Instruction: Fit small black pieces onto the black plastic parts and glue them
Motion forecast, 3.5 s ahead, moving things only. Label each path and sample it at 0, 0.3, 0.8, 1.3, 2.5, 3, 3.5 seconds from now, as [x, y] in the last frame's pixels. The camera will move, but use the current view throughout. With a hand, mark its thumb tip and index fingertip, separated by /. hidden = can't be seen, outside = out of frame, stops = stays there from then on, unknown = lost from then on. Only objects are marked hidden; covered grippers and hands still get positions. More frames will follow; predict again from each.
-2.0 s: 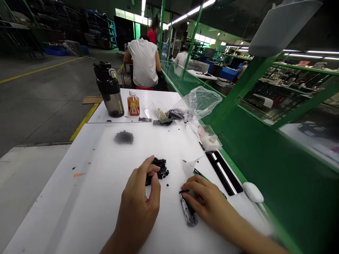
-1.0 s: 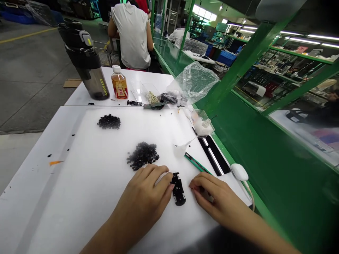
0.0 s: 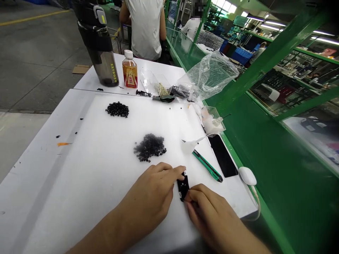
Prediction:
white glue bottle: [189, 147] [189, 147] [189, 147] [189, 147] [236, 176] [237, 194] [230, 193]
left hand: [168, 184]/[190, 168] [170, 187]/[187, 173] [171, 186]/[186, 172] [167, 187]/[187, 178] unknown
right hand: [192, 202]/[186, 203] [191, 203]/[183, 200] [196, 204]/[180, 200] [199, 218]/[180, 204] [246, 166]/[239, 170] [232, 174]/[238, 193] [220, 173]/[227, 199]

